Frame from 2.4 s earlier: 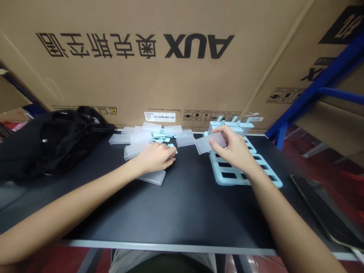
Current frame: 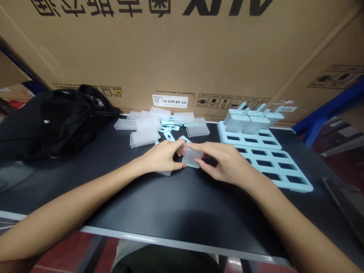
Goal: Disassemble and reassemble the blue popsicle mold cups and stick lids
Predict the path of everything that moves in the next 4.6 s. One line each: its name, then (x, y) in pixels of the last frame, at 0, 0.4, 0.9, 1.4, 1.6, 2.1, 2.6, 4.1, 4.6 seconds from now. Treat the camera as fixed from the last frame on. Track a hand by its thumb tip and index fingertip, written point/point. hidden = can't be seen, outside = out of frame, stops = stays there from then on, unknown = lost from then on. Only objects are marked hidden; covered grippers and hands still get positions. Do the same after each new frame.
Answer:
translucent popsicle mold cup: (193, 155) (201, 155) (206, 154) (212, 151) (216, 148) (221, 141) (223, 139) (214, 151) (205, 170)
blue slotted mold lid: (191, 164) (198, 163) (204, 164) (210, 162) (212, 160) (215, 156) (213, 154) (196, 157) (200, 156)
blue popsicle stick: hidden hidden hidden (174, 124) (177, 122) (189, 158) (194, 168) (200, 155) (195, 150)
left hand: (185, 165)/(184, 153) (179, 142)/(178, 138) (170, 128)/(171, 121) (167, 126)/(167, 119) (173, 122)/(166, 115) (191, 150)/(185, 143) (203, 159)/(194, 151) (193, 157)/(176, 153) (195, 163)/(183, 144)
right hand: (200, 159)/(188, 146) (206, 159)/(194, 145) (210, 157)/(198, 143) (216, 153)/(206, 139) (218, 150)/(212, 130) (222, 141)/(224, 124) (225, 138)/(228, 121) (216, 150)/(215, 138) (202, 169)/(197, 147)

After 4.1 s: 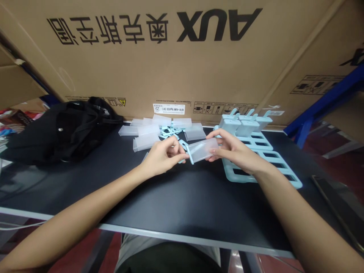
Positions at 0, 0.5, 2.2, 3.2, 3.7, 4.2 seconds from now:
translucent popsicle mold cup: (205, 149) (198, 165) hidden (263, 129) stops
translucent popsicle mold cup: (195, 133) (195, 133) (195, 133) (202, 142) (201, 149) (191, 161)
blue slotted mold lid: (190, 155) (193, 154) hidden (267, 124) stops
blue slotted mold lid: (184, 144) (184, 144) (184, 144) (184, 167) (188, 170) (188, 172)
blue popsicle stick: (192, 152) (188, 148) hidden (274, 119) stops
left hand: (189, 157)/(174, 153) (190, 161)/(180, 145) (162, 157)/(164, 156) (181, 176)/(184, 171) (180, 171)/(179, 164) (183, 172)/(180, 163)
right hand: (209, 150)/(208, 140) (197, 166)/(192, 148) unknown

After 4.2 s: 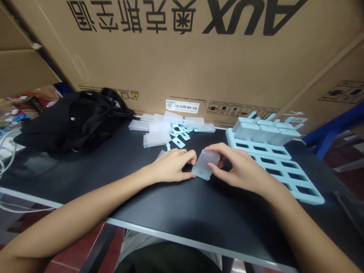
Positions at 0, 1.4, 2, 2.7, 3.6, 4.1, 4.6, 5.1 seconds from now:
translucent popsicle mold cup: (206, 164) (225, 158) (240, 141) (250, 133) (301, 146) (299, 145) (294, 146) (292, 145)
translucent popsicle mold cup: (162, 155) (162, 155) (162, 155) (162, 155) (162, 155) (177, 166) (190, 167) (196, 175)
blue slotted mold lid: (200, 174) (217, 167) (221, 145) (227, 131) (309, 137) (310, 138) (298, 139) (296, 138)
blue popsicle stick: hidden (189, 131) (185, 130) (214, 129) (319, 130) (321, 133) (309, 134) (307, 135)
left hand: (196, 175)/(193, 164) (179, 131)/(183, 128) (182, 128)/(181, 129) (203, 129)/(197, 128) (197, 156)/(196, 148) (178, 173)/(187, 163) (195, 176)/(200, 162) (193, 161)/(191, 161)
right hand: (214, 167)/(205, 153) (227, 160)/(214, 146) (240, 143)/(243, 129) (249, 136)/(259, 126) (303, 143)/(309, 136) (308, 144)/(310, 141) (306, 141)/(303, 140) (292, 139)/(301, 142)

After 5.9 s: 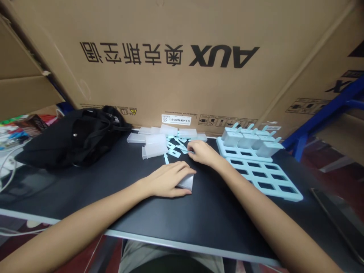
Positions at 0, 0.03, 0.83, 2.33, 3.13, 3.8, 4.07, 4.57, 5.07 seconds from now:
translucent popsicle mold cup: (184, 180) (184, 180) (179, 171) (179, 173) (188, 173) (245, 147) (253, 150) stops
blue slotted mold lid: (184, 149) (184, 149) (195, 153) (185, 173) (189, 165) (252, 139) (257, 142) stops
blue popsicle stick: hidden hidden hidden (197, 149) (193, 159) (256, 134) (260, 137) stops
left hand: (191, 194)/(195, 174) (191, 193)/(195, 173) (190, 186)/(188, 160) (186, 183)/(189, 165) (187, 179)/(186, 162) (243, 145)/(247, 140) (249, 147)/(254, 141) (247, 148)/(253, 143) (233, 150)/(242, 145)
right hand: (190, 153)/(189, 153) (192, 153)/(191, 153) (196, 157)/(193, 150) (204, 156)/(201, 151) (190, 166)/(189, 159) (255, 144)/(253, 139) (262, 146)/(260, 140) (259, 147)/(259, 143) unknown

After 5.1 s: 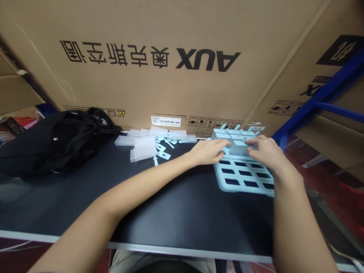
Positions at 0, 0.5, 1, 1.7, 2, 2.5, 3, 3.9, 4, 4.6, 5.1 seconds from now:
translucent popsicle mold cup: (188, 139) (188, 139) (188, 139) (199, 140) (195, 150) (184, 165) (180, 168) stops
blue slotted mold lid: hidden hidden hidden (164, 155) (181, 174) (180, 175) stops
left hand: (220, 150)/(228, 145) (175, 138)/(175, 129) (178, 140)/(182, 133) (169, 161)/(164, 160) (176, 181)/(184, 177) (176, 182)/(174, 170) (176, 182)/(172, 169) (176, 182)/(173, 169) stops

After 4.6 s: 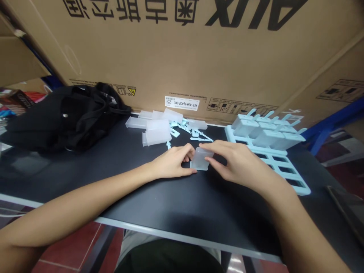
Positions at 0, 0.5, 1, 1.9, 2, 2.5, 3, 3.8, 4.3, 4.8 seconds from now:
translucent popsicle mold cup: (201, 159) (201, 160) (201, 161) (201, 160) (200, 160) (181, 148) (193, 159) (190, 150) (254, 134) (251, 134)
blue slotted mold lid: (198, 167) (197, 168) (193, 166) (191, 165) (191, 165) (188, 141) (207, 158) (198, 148) (257, 126) (256, 127)
blue popsicle stick: (199, 139) (199, 139) (199, 139) (199, 139) (199, 139) (202, 140) (201, 149) (207, 143) hidden hidden
left hand: (195, 172)/(193, 158) (195, 173)/(194, 158) (193, 172)/(193, 158) (193, 172)/(194, 158) (194, 172)/(194, 158) (191, 150)/(181, 135) (200, 170)/(195, 156) (195, 160)/(188, 149) (196, 162)/(197, 157) (195, 163)/(196, 162)
right hand: (210, 158)/(199, 148) (206, 164)/(197, 152) (207, 168)/(198, 160) (202, 167)/(201, 161) (201, 167)/(200, 161) (206, 149)/(199, 140) (208, 152)/(203, 149) (185, 155)/(195, 138) (251, 128)/(266, 121) (244, 130)/(261, 124)

